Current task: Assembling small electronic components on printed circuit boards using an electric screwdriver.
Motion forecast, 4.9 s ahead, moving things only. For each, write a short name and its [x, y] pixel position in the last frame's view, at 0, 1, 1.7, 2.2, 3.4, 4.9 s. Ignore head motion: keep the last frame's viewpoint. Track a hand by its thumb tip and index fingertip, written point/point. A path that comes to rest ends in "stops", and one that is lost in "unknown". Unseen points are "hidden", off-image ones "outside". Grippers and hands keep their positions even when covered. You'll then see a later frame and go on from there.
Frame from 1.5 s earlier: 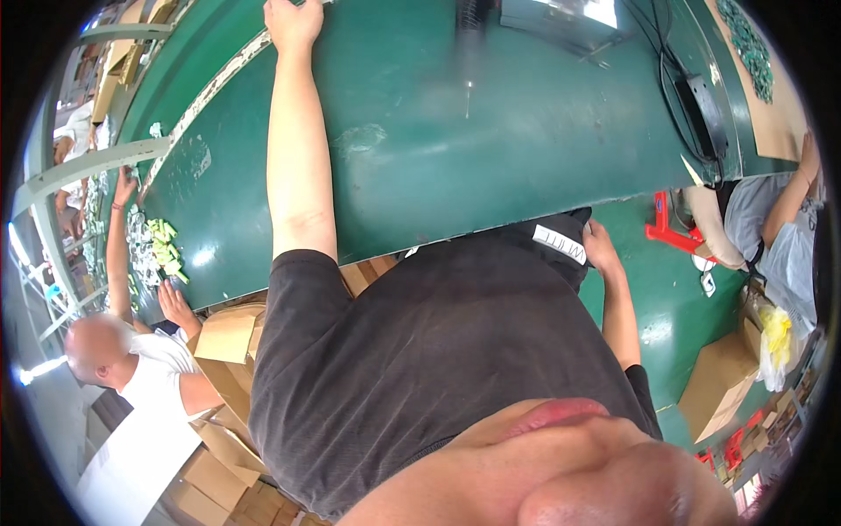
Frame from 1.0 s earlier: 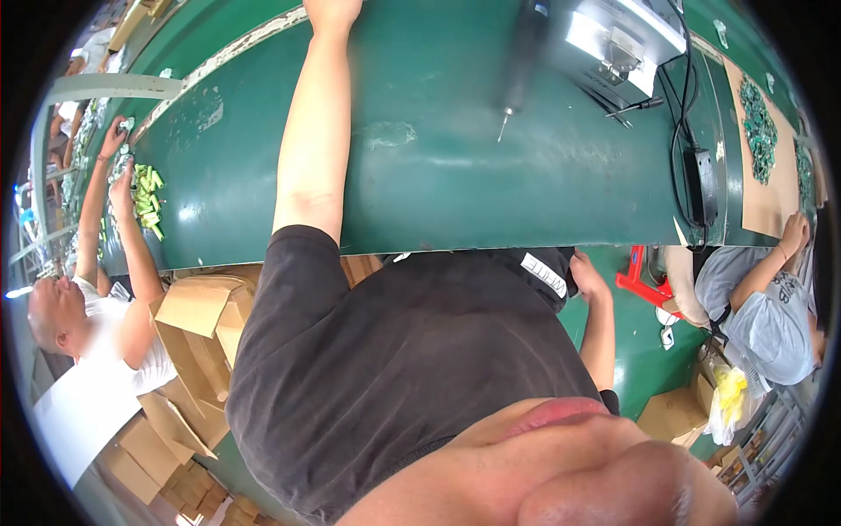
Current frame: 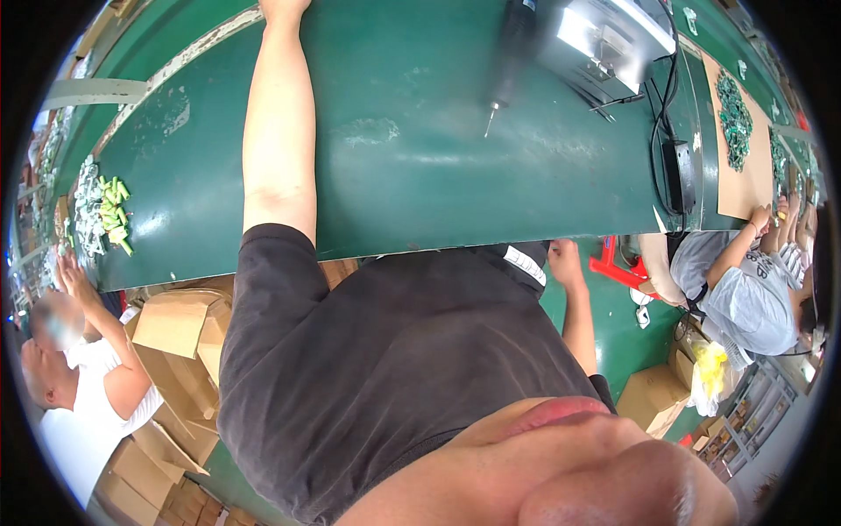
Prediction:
right hand: [550, 243]/[550, 236] [533, 190]/[526, 192] [528, 193]/[523, 192] [538, 250]/[538, 226] [553, 230]/[555, 223] [525, 75]/[556, 5]

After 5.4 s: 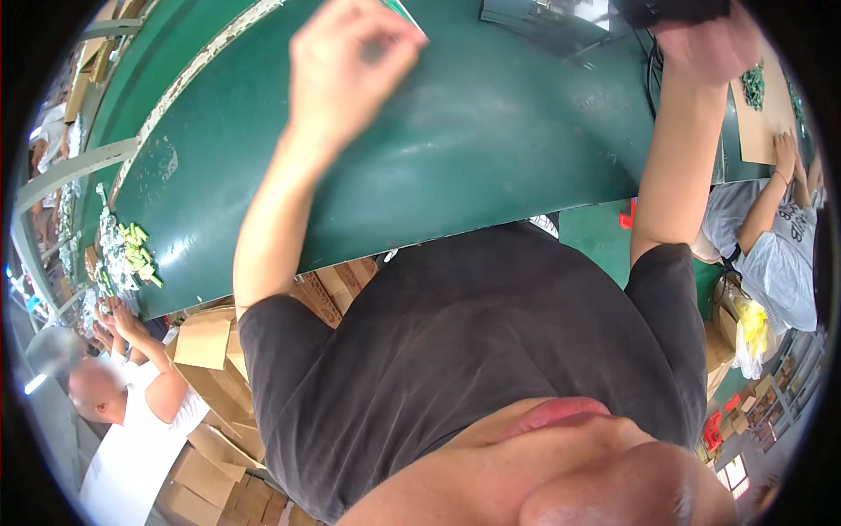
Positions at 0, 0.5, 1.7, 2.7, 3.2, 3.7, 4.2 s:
black electric screwdriver: hidden hidden outside outside outside outside [489, 12]
small circuit board with round white head: [402, 18] [463, 62] [468, 67] hidden hidden hidden hidden
small circuit board with round white head: hidden hidden hidden hidden [456, 47] [465, 71] [473, 78]
left hand: [414, 37]/[408, 26] [479, 108]/[481, 78] [486, 106]/[480, 78] outside [455, 68]/[461, 26] [472, 108]/[469, 73] [473, 112]/[476, 80]

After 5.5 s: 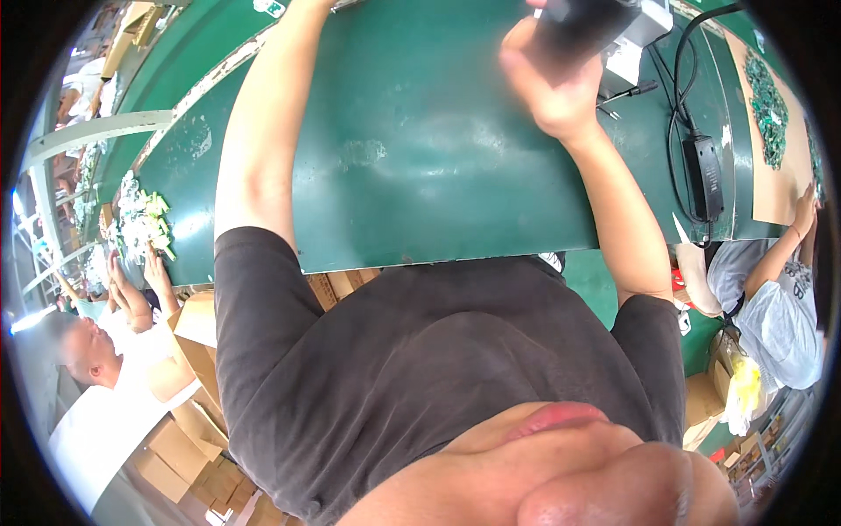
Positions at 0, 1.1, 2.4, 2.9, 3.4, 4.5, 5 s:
black electric screwdriver: [581, 29] [649, 43] [610, 53] [701, 138] hidden [618, 72] [610, 54]
left hand: outside [506, 136]/[507, 98] [508, 128]/[512, 99] outside outside outside outside
right hand: [509, 57]/[529, 15] [610, 20]/outside [551, 34]/outside [668, 112]/[687, 103] unknown

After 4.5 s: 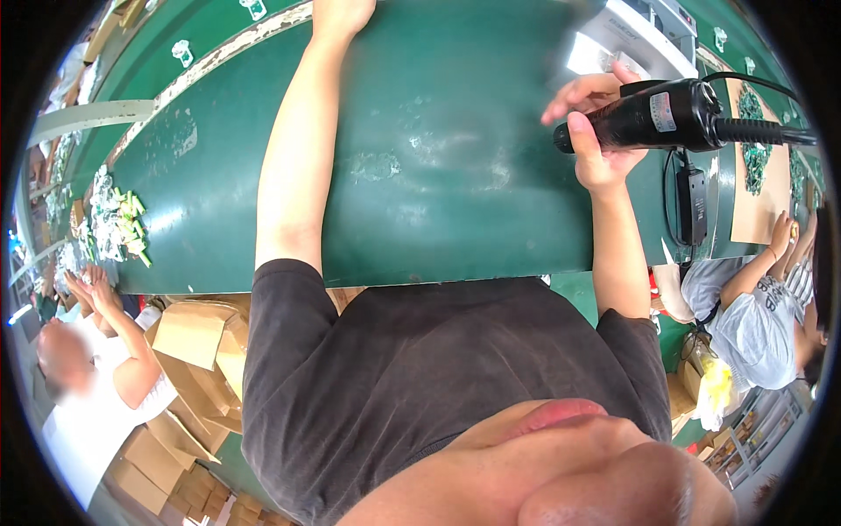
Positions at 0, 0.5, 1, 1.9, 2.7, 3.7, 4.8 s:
black electric screwdriver: [644, 118] [635, 97] [637, 86] [679, 107] [630, 101] [635, 99] [749, 123]
left hand: outside outside outside [516, 159]/[530, 127] [520, 163]/[526, 137] stops
right hand: [568, 108]/[618, 54] [554, 107]/[605, 51] [560, 108]/[603, 59] [655, 64]/[692, 19] [572, 76]/[621, 25] [576, 83]/[627, 33] [777, 125]/[768, 114]

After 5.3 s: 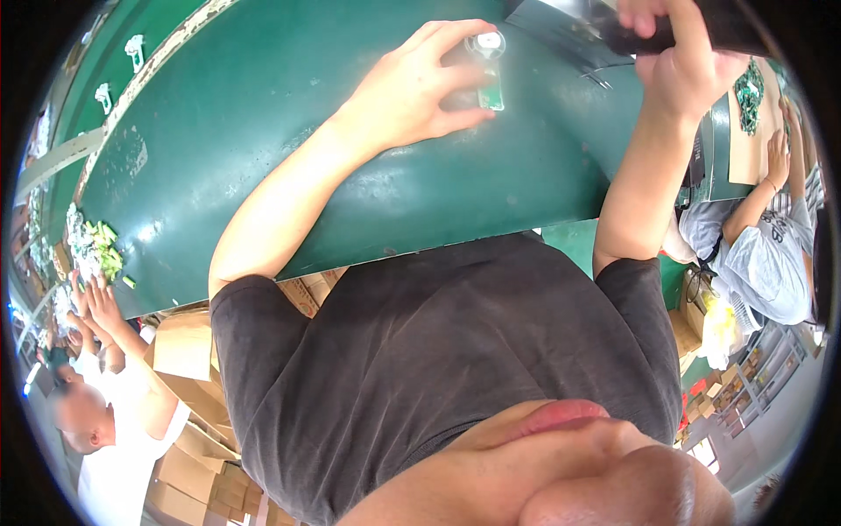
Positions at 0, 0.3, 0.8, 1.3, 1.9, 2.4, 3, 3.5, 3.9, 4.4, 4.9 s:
black electric screwdriver: [696, 29] [660, 44] [636, 29] [654, 24] outside [747, 86] [658, 35] [610, 23] [596, 18] [609, 12] outside
small circuit board with round white head: hidden hidden hidden hidden hidden [453, 6] [487, 62] [486, 68] [486, 67] [480, 62] hidden
left hand: [481, 108]/[485, 82] [486, 110]/[493, 78] [489, 108]/[495, 71] [480, 93]/[478, 62] outside [461, 45]/[455, 37] [484, 105]/[489, 75] [481, 106]/[484, 79] [484, 105]/[484, 79] [483, 107]/[482, 79] outside

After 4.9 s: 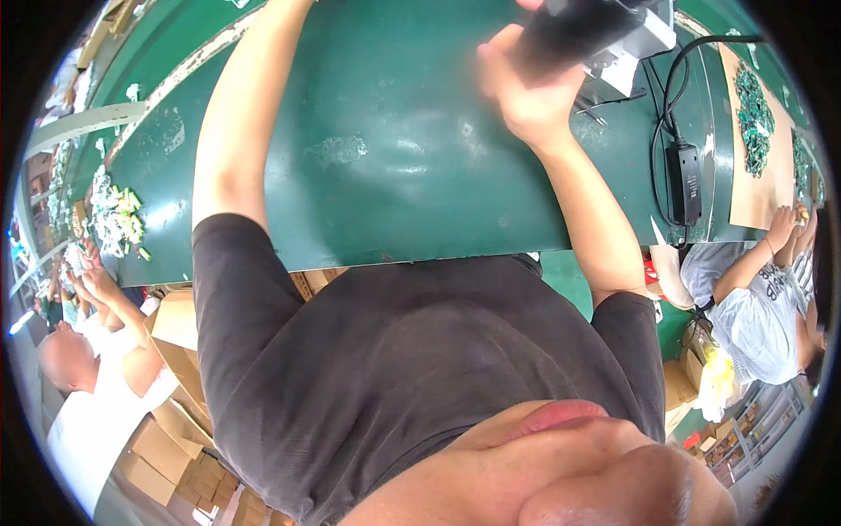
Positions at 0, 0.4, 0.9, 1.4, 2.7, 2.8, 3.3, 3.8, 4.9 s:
black electric screwdriver: [578, 29] [565, 25] [705, 84] [626, 63] [634, 48] [647, 50] [582, 23] [580, 29] [615, 67]
small circuit board with round white head: hidden hidden [483, 64] [487, 95] [491, 82] [474, 43] hidden hidden hidden
left hand: outside outside [485, 98]/[480, 83] [483, 125]/[484, 96] [488, 115]/[487, 93] [477, 81]/[472, 55] outside outside [484, 136]/[485, 107]

